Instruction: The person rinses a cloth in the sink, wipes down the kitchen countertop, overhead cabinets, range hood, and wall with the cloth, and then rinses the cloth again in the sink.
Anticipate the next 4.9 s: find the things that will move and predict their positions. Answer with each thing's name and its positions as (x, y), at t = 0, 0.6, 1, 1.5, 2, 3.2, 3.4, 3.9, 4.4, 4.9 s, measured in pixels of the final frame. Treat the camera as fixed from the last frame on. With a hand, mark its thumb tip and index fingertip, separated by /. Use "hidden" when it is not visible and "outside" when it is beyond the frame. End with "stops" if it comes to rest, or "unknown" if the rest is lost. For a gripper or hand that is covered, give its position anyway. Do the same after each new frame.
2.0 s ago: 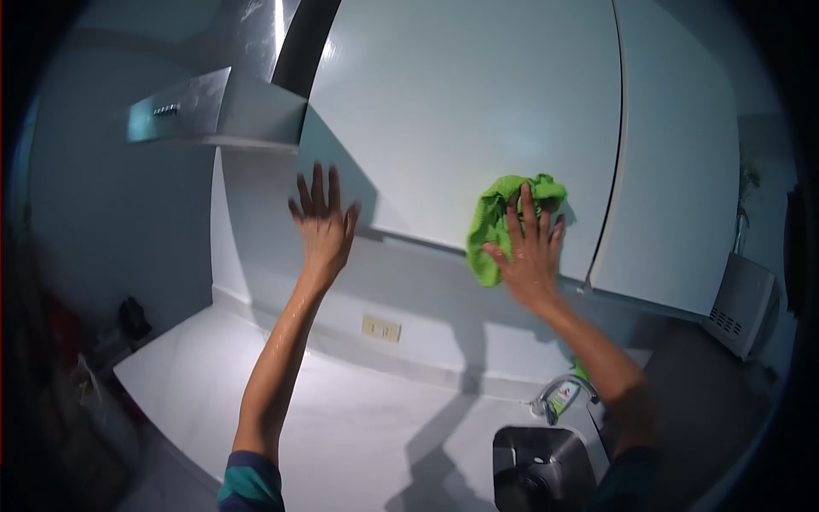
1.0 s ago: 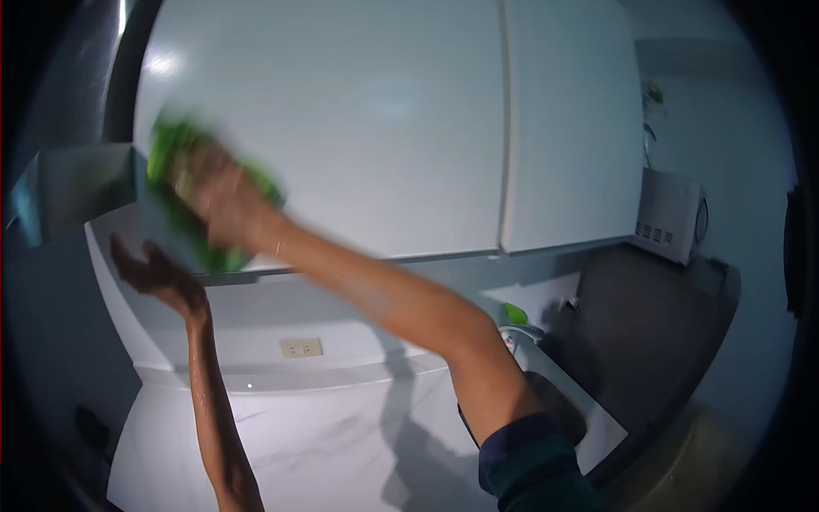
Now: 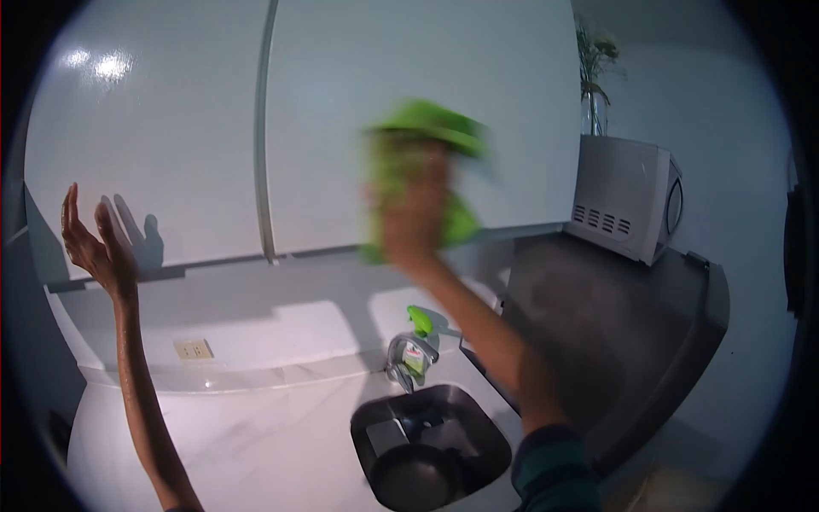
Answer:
green cleaning cloth: (422, 173) (339, 230) (96, 229) hidden hidden hidden hidden hidden hidden (20, 226)
right hand: (378, 185)/(409, 145) (295, 219)/(346, 178) (84, 238)/(87, 202) unknown

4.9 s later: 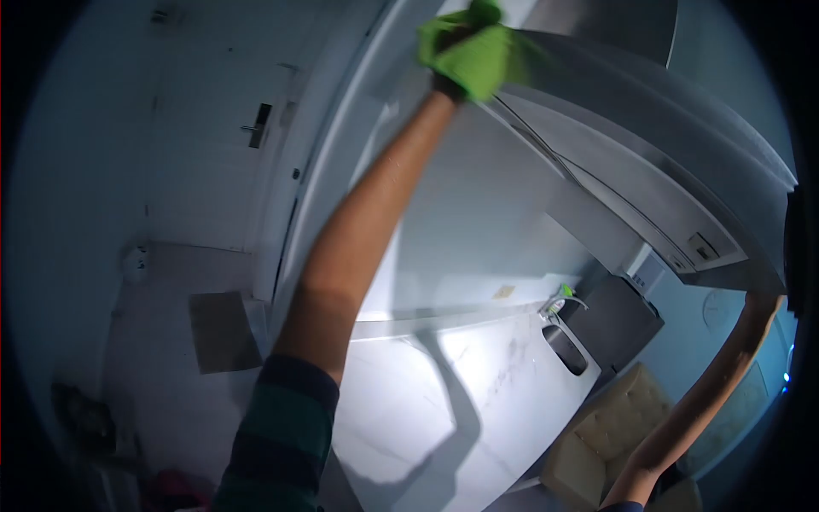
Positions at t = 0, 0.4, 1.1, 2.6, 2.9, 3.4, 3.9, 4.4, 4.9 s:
green cleaning cloth: (468, 51) (646, 143) (615, 144) (688, 293) (667, 282) (559, 192) (562, 200) (507, 161) (513, 167)
left hand: (482, 39)/(489, 32) (635, 133)/(637, 122) (684, 166)/(673, 141) unknown

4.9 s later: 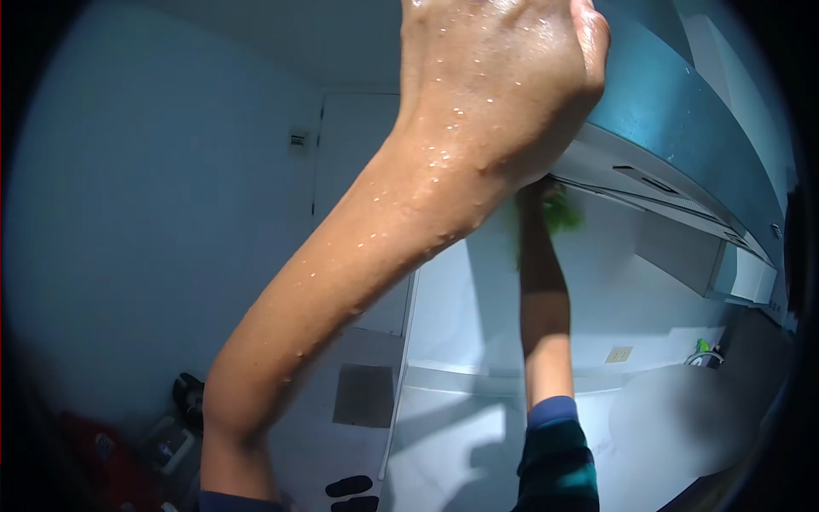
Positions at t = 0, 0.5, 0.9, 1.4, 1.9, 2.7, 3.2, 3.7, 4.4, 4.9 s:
green cleaning cloth: (555, 212) (337, 198) (706, 329) (738, 257) (752, 237) (731, 287) (615, 231) (452, 322) (628, 287) (516, 254)
left hand: (571, 31)/(550, 19) outside outside outside outside outside outside (628, 5)/(602, 5) (600, 0)/(566, 1) (604, 22)/(560, 10)
right hand: (553, 178)/(542, 162) (505, 155)/(495, 124) (726, 311)/(732, 226) (730, 250)/(732, 230) (739, 233)/(738, 209) (717, 230)/(723, 222) (601, 222)/(611, 222) (462, 289)/(452, 289) (611, 249)/(630, 249) (500, 244)/(499, 229)

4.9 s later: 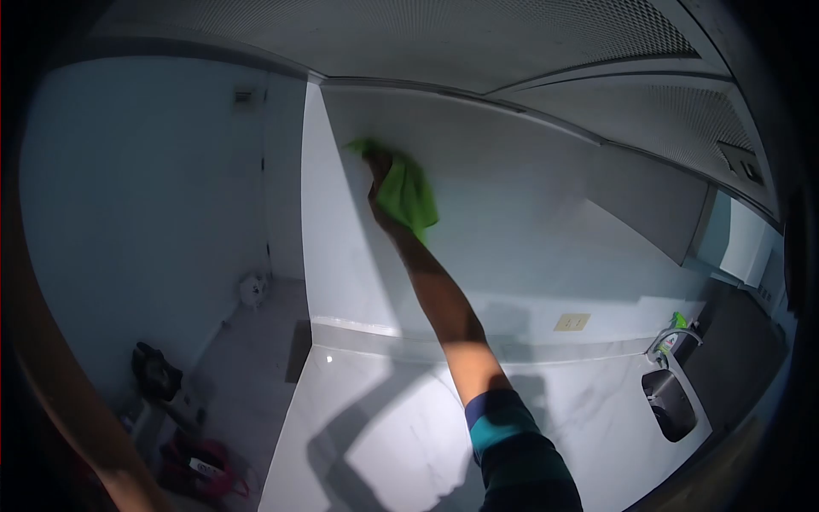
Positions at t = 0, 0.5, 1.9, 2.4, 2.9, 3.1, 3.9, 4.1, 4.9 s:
green cleaning cloth: (403, 189) (559, 137) (367, 258) (456, 398) (263, 465) outside (640, 469) (661, 453) (659, 372)
right hand: (380, 178)/(377, 160) (572, 149)/(578, 143) (363, 279)/(350, 262) (458, 386)/(457, 377) (277, 476)/(262, 465) outside (634, 481)/(640, 466) (657, 463)/(662, 449) (661, 362)/(657, 366)

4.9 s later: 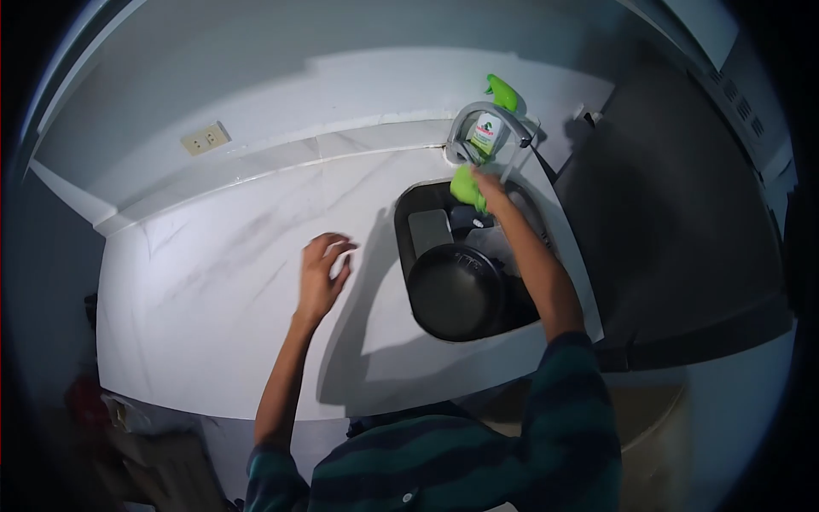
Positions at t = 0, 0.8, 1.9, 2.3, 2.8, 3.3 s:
green cleaning cloth: (468, 188) (499, 205) (489, 208) (491, 207) (489, 190) (473, 213)
left hand: (347, 261)/(353, 247) (502, 195)/(489, 189) (476, 185)/(477, 173) (502, 195)/(489, 192) (507, 166)/(499, 169) (478, 183)/(474, 195)
right hand: (466, 171)/(466, 176) (499, 170)/(502, 164) (495, 201)/(490, 187) (494, 215)/(484, 197) (479, 206)/(481, 201) (466, 229)/(472, 221)

